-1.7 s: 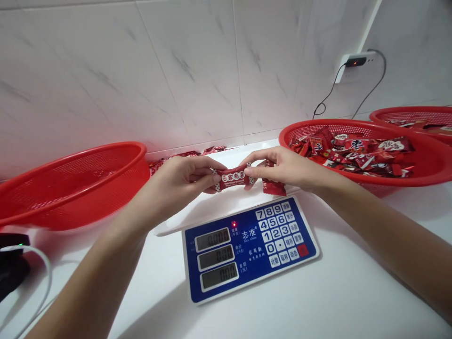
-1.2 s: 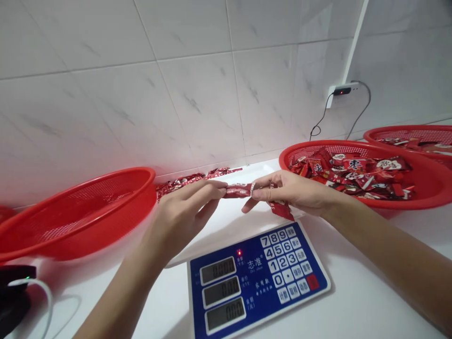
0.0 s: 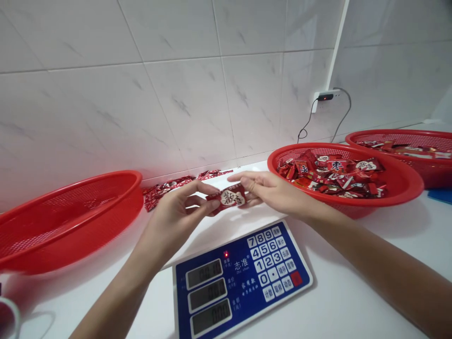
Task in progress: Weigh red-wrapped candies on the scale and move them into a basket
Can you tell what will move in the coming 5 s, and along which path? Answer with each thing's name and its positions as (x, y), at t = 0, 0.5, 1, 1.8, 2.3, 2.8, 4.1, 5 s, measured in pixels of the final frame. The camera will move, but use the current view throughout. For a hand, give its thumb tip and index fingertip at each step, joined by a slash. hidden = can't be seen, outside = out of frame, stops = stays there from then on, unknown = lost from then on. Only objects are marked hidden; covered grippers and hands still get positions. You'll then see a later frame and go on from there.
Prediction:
dark red candy with white label: (229, 198) (196, 185) (213, 187) stops
red and gold candy packet: hidden hidden hidden (207, 194) (215, 193) (222, 207) stops
red candy packet with green dots: hidden hidden hidden (241, 180) (267, 158) (259, 155) (228, 206) (222, 199)
left hand: (221, 199)/(214, 200) (196, 188)/(192, 188) (184, 185)/(188, 184) (222, 194)/(204, 187) (209, 197)/(213, 195) (205, 189)/(210, 197) (219, 201)/(216, 213) (222, 203)/(218, 199)
right hand: (231, 178)/(220, 181) (307, 190)/(299, 174) (301, 186)/(297, 181) (212, 197)/(224, 189) (256, 149)/(255, 154) (254, 150)/(247, 151) (231, 216)/(218, 207) (223, 205)/(212, 200)

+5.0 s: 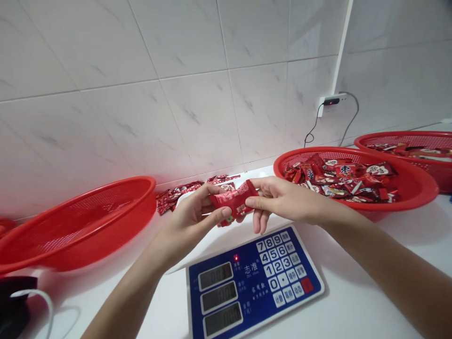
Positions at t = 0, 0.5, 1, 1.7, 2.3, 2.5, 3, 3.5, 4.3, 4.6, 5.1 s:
red candy packet with green dots: (234, 202) (202, 192) (205, 215) stops
red candy packet with white ends: hidden hidden hidden (236, 184) (219, 184) (218, 190) (236, 224) (232, 200) (221, 198) stops
dark red candy with white label: hidden hidden hidden hidden (254, 172) (261, 161) (259, 161) (259, 161) (257, 162) (256, 164) (249, 175)
dark red candy with white label: hidden hidden hidden hidden (275, 175) (283, 166) (282, 163) (284, 163) (283, 164) (282, 165) (274, 178)
left hand: (235, 206)/(231, 203) (197, 197)/(201, 197) (205, 188)/(207, 193) (235, 192)/(234, 193) (220, 187)/(214, 194) (220, 190)/(214, 191) (220, 193)/(215, 191) (231, 209)/(227, 201) (216, 192)/(213, 190) (215, 192)/(212, 190) (219, 206)/(221, 194)
right hand: (235, 208)/(225, 203) (308, 190)/(303, 179) unknown

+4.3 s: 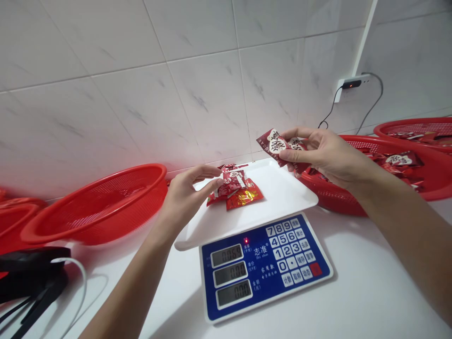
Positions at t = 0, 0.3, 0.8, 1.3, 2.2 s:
red candy packet with white ends: (232, 183) (232, 183) (232, 184) (197, 155) (203, 158)
dark red candy with white label: (273, 143) (272, 145) (263, 158) (240, 176) (242, 182)
dark red candy with white label: (297, 148) (295, 149) (286, 164) (294, 153) (310, 129)
left hand: (226, 177)/(223, 175) (225, 177)/(222, 176) (229, 192)/(230, 180) (205, 161)/(193, 143) (209, 164)/(202, 146)
right hand: (271, 154)/(271, 145) (270, 156)/(270, 144) (259, 168)/(260, 162) (236, 183)/(236, 176) (286, 131)/(282, 125)

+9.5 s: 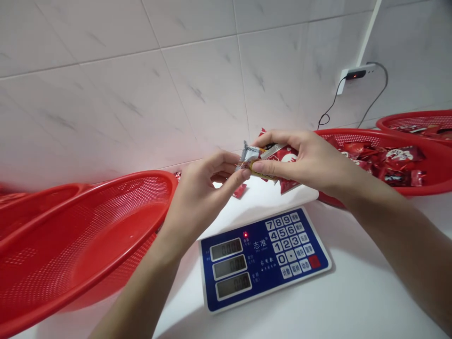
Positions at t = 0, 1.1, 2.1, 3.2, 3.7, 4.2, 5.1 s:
silver and yellow candy: (251, 156) (238, 168) (256, 188) stops
red date candy with black character: (267, 143) (279, 151) (246, 170) (235, 162) (224, 163) (217, 162) (249, 177)
red candy packet with white ends: (287, 167) (306, 153) (294, 180) (311, 155) (312, 154) (312, 151) (282, 188)
left hand: (259, 172)/(254, 169) (233, 168)/(229, 173) (260, 177)/(256, 176) (240, 170)/(240, 156) (228, 170)/(226, 157) (211, 170)/(214, 163) (240, 175)/(241, 180)
right hand: (248, 173)/(245, 155) (269, 151)/(267, 141) (249, 172)/(235, 155) (279, 132)/(268, 119) (277, 130)/(269, 122) (277, 130)/(272, 118) (238, 183)/(238, 183)

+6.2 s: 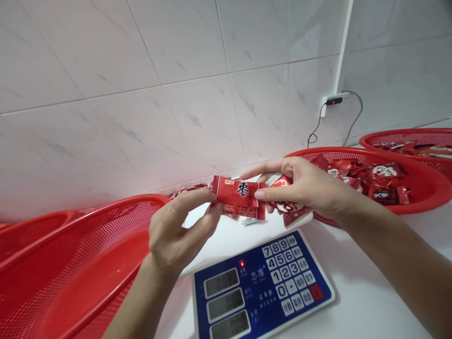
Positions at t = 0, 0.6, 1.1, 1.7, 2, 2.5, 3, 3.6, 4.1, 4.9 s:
red date candy with black character: (239, 197) (238, 198) (238, 202) (210, 188) (235, 196) hidden hidden hidden hidden hidden
red candy packet with white ends: (290, 202) (284, 200) (283, 201) (266, 178) (262, 173) (248, 190) (245, 208) (234, 186) (245, 185) (238, 195)
left hand: (211, 203)/(217, 208) (220, 195)/(223, 182) (240, 213)/(234, 202) (218, 197)/(213, 190) (230, 203)/(225, 191) (252, 205)/(249, 195) (240, 219)/(243, 215) (220, 197)/(223, 203) (216, 193)/(224, 199) (231, 197)/(229, 191)
right hand: (246, 200)/(236, 183) (250, 196)/(239, 183) (252, 202)/(250, 187) (260, 178)/(252, 158) (252, 172)/(245, 155) (241, 191)/(235, 169) (247, 205)/(235, 204) (252, 175)/(241, 183) (247, 188)/(237, 181) (249, 199)/(226, 191)

